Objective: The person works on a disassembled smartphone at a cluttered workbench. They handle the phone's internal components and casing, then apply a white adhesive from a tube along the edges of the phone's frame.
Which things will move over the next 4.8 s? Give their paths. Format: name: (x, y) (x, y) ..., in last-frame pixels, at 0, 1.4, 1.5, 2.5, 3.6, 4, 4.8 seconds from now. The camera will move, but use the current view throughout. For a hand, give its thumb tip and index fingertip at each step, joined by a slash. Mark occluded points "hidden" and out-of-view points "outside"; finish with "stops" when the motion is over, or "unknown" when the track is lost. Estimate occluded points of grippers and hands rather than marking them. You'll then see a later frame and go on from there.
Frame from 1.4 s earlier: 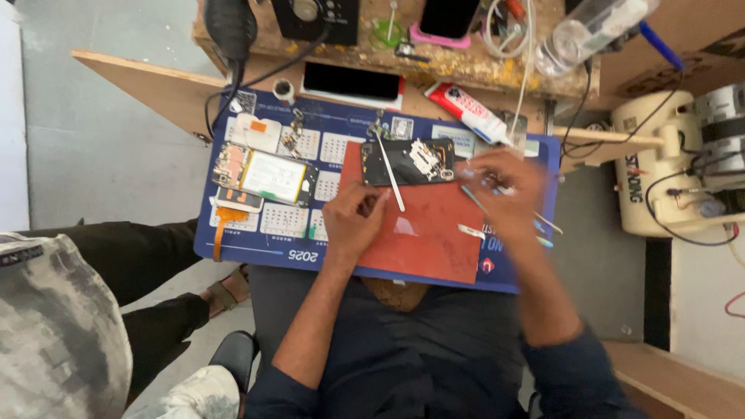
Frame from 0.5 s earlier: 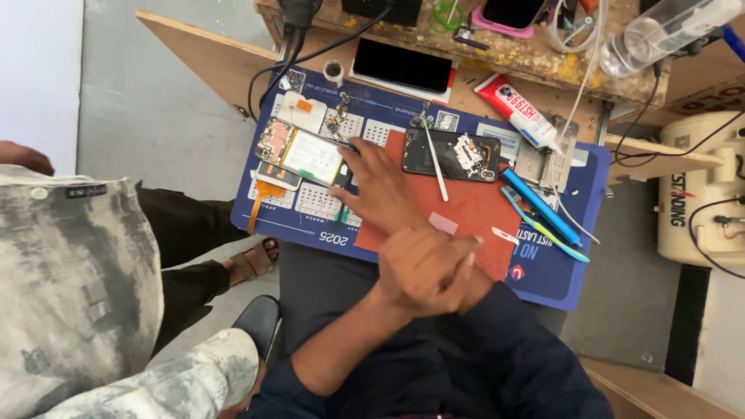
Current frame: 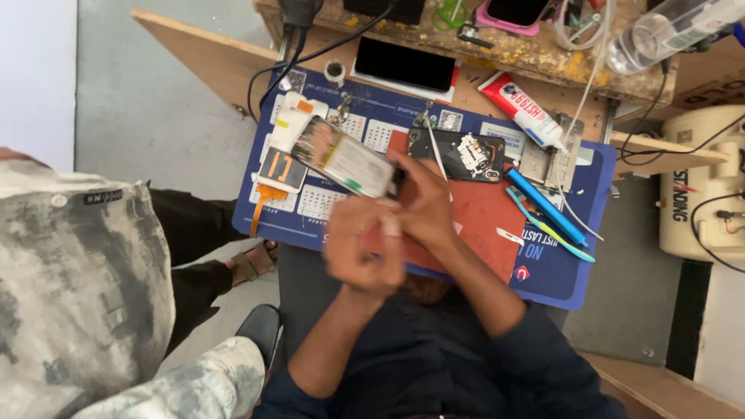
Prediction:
phone inner frame with circuit board: (347, 162) (411, 208) (401, 209) (378, 230) (438, 249) (438, 264) (430, 268)
white phone battery: (357, 168) (441, 211) (464, 216) (354, 185) stops
left hand: (388, 221)/(378, 208) (364, 186)/(405, 156) (362, 180)/(397, 157) (377, 202)/(380, 173) (438, 243)/(430, 198) (444, 249)/(441, 209) (431, 236)/(425, 211)
right hand: (372, 207)/(392, 154) (472, 215)/(467, 217) (505, 207)/(496, 204) (382, 217)/(376, 193) (443, 229)/(440, 220) (445, 239)/(440, 220) (506, 231)/(484, 212)

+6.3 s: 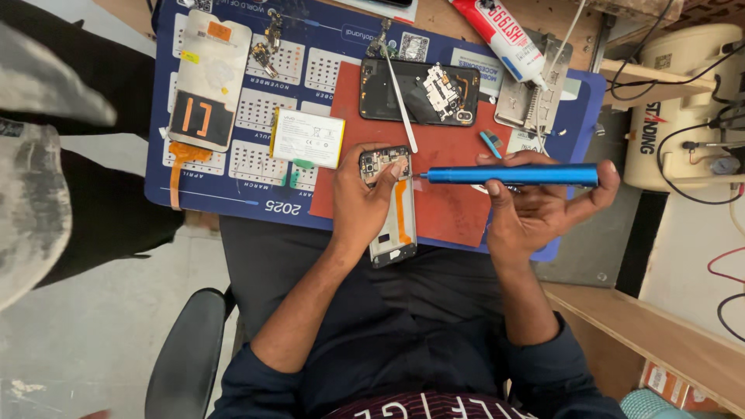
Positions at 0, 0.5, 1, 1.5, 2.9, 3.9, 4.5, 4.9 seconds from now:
blue electric screwdriver: (512, 175) (502, 180) (497, 181) (496, 180) (518, 151) (530, 153) stops
left hand: (399, 161)/(388, 149) (399, 161)/(389, 149) (399, 163)/(388, 152) (399, 163)/(389, 151) (399, 170)/(388, 154) (409, 179)/(397, 164) stops
right hand: (489, 176)/(598, 169) (485, 183)/(579, 178) (482, 181)/(571, 178) (481, 180)/(572, 172) (514, 158)/(517, 127) (421, 190)/(419, 189) (421, 186)/(420, 179) (422, 186)/(421, 179)

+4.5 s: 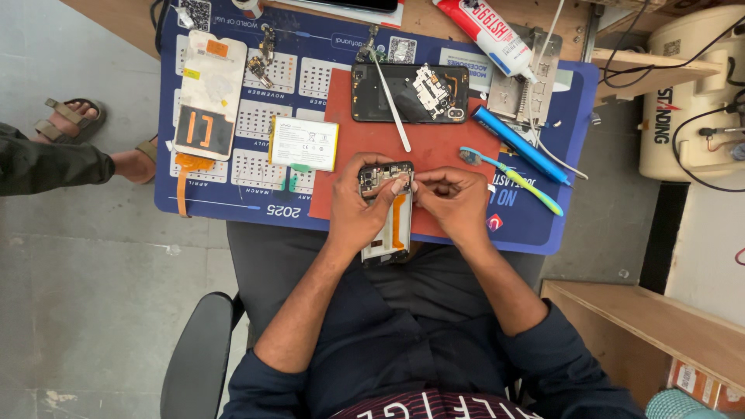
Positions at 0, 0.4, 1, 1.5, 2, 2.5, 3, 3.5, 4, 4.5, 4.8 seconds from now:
left hand: (401, 179)/(390, 164) (401, 180)/(391, 165) (400, 179)/(390, 166) (400, 181)/(391, 166) (400, 184)/(392, 167) (402, 184)/(393, 168) (401, 186)/(393, 167) (402, 186)/(394, 169) (402, 187)/(395, 170) (397, 184)/(392, 171) (376, 190)/(380, 184)
right hand: (415, 183)/(413, 176) (416, 183)/(414, 176) (415, 186)/(412, 176) (415, 183)/(413, 178) (414, 183)/(413, 180) (418, 179)/(416, 174) (418, 179)/(414, 172) (418, 180)/(413, 172) (416, 181)/(411, 176) (416, 185)/(411, 174) (407, 230)/(411, 201)

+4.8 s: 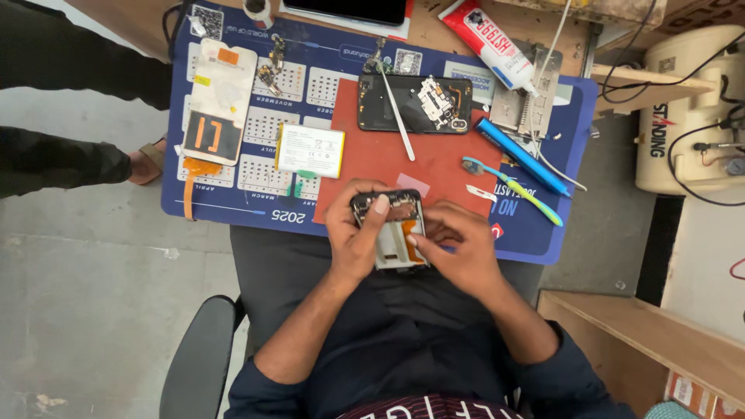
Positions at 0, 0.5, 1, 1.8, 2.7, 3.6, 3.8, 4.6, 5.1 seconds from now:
phone inner frame with circuit board: (392, 229) (410, 184) (401, 191) (395, 191) stops
metal tweezers: (398, 114) (398, 114) (390, 78) (407, 179) (390, 181) (392, 177) (392, 177) (392, 183) (388, 182)
left hand: (383, 199)/(386, 193) (366, 187)/(375, 149) (374, 180)/(367, 173) stops
right hand: (411, 239)/(416, 210) (407, 214)/(399, 192) (383, 82)/(396, 78) (400, 182)/(392, 168) (387, 185)/(376, 174) stops

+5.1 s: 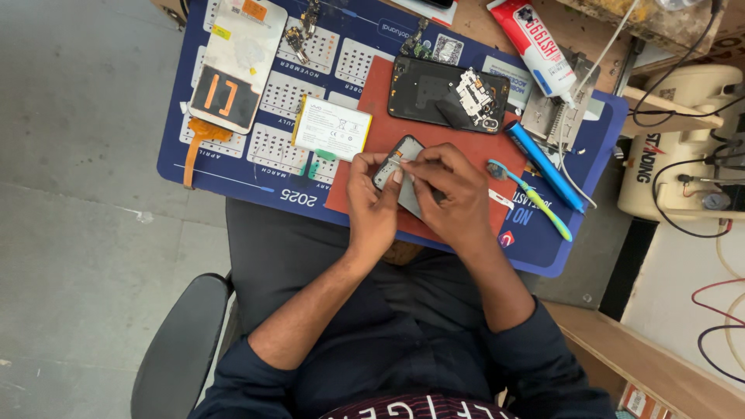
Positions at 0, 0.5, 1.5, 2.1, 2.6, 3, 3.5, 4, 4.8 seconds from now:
phone inner frame with circuit board: (411, 185) (412, 186) (422, 189) (427, 193) (434, 186) (443, 227) (432, 255) (438, 247) (430, 235)
metal tweezers: (425, 176) (426, 178) (452, 171) (444, 110) (444, 128) stops
red and white adhesive tube: (533, 47) (533, 47) (533, 47) (533, 47) (533, 65) (536, 139) (424, 165) (425, 164) (427, 184)
left hand: (400, 170)/(391, 161) (401, 171)/(392, 162) (403, 171)/(393, 162) (400, 178)/(391, 165) (412, 184)/(420, 148) (383, 189)/(446, 167) (373, 201)/(435, 183) (383, 203)/(436, 187) (395, 185)/(437, 179)
right hand: (416, 177)/(406, 162) (419, 179)/(409, 164) (435, 167)/(430, 148) (444, 103)/(453, 96) (538, 93)/(567, 67) (552, 172)/(554, 141) (469, 221)/(472, 184) (489, 216)/(493, 206) (485, 222)/(486, 215)

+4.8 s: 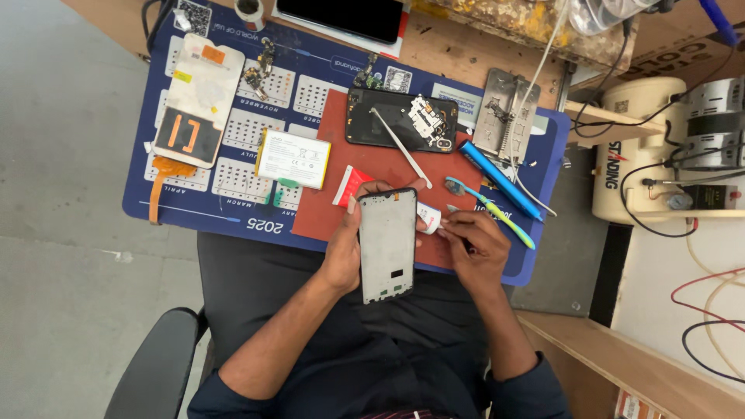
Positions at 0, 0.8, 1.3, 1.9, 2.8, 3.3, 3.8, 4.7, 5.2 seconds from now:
phone inner frame with circuit board: (388, 244) (389, 247) (394, 251) (388, 255) (389, 259) (385, 251) (371, 222) (362, 206) (362, 206)
red and white adhesive tube: (384, 198) (402, 203) (402, 203) (402, 203) (402, 203) (400, 203) (535, 167) (409, 224) (407, 222)
left hand: (349, 201)/(390, 192) (354, 199)/(395, 192) (361, 204)/(406, 202) (373, 210)/(410, 209) (365, 208)/(407, 207) (356, 202)/(400, 201) (319, 188)/(379, 167) (311, 186)/(342, 168) (314, 185)/(346, 168)
right hand: (446, 230)/(446, 223) (490, 225)/(492, 204) (461, 233)/(465, 218) (465, 226)/(467, 221) (503, 215)/(506, 218) (433, 235)/(441, 205) (545, 210)/(523, 185) (385, 227)/(403, 179) (385, 228)/(406, 179)

